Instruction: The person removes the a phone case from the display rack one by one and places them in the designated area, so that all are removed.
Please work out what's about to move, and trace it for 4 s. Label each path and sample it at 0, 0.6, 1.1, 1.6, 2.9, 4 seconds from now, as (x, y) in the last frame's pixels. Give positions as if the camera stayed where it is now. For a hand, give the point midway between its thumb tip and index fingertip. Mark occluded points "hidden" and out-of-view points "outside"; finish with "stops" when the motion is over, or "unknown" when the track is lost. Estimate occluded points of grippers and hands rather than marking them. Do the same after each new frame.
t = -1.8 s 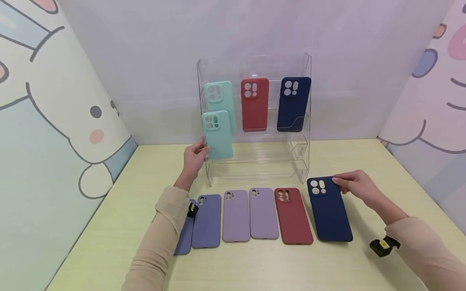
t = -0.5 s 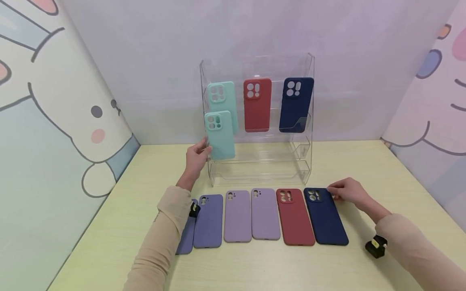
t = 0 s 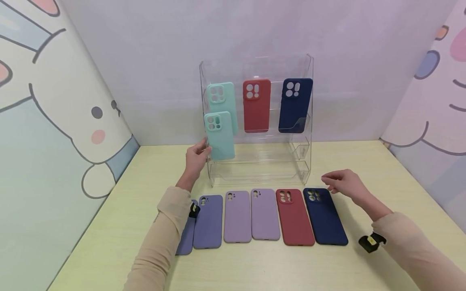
right hand: (326, 178) (310, 158) (295, 145) (277, 134) (239, 111) (224, 114)

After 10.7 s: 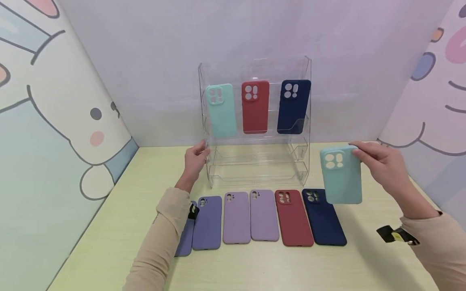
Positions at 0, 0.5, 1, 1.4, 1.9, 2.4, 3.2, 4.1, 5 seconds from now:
mint green phone case: (341, 175) (353, 188) (360, 201) (362, 209) (361, 214) (355, 217) stops
right hand: (357, 148) (368, 157) (370, 168) (368, 178) (365, 183) (359, 190) (362, 177) (348, 150) (332, 114)

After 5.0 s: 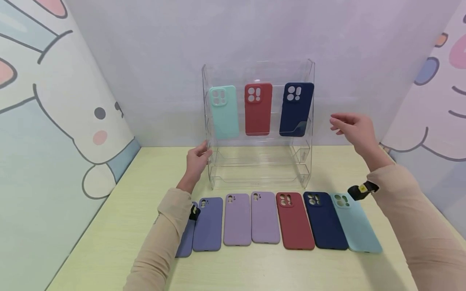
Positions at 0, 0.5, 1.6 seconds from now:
right hand: (336, 117) (324, 98) (314, 83)

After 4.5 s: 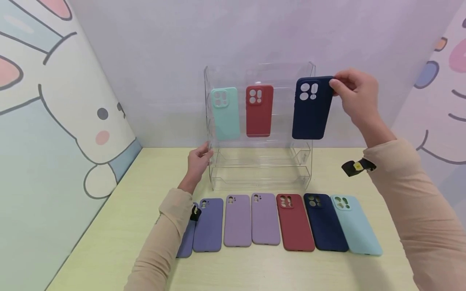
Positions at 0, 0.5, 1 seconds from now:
navy blue phone case: (312, 108) (322, 118) (328, 133)
right hand: (334, 77) (346, 88) (351, 104)

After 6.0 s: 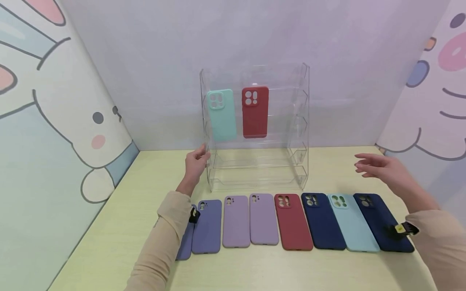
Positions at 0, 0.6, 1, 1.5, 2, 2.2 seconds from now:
right hand: (360, 162) (342, 146) (330, 135) (320, 113) (308, 101) (303, 96)

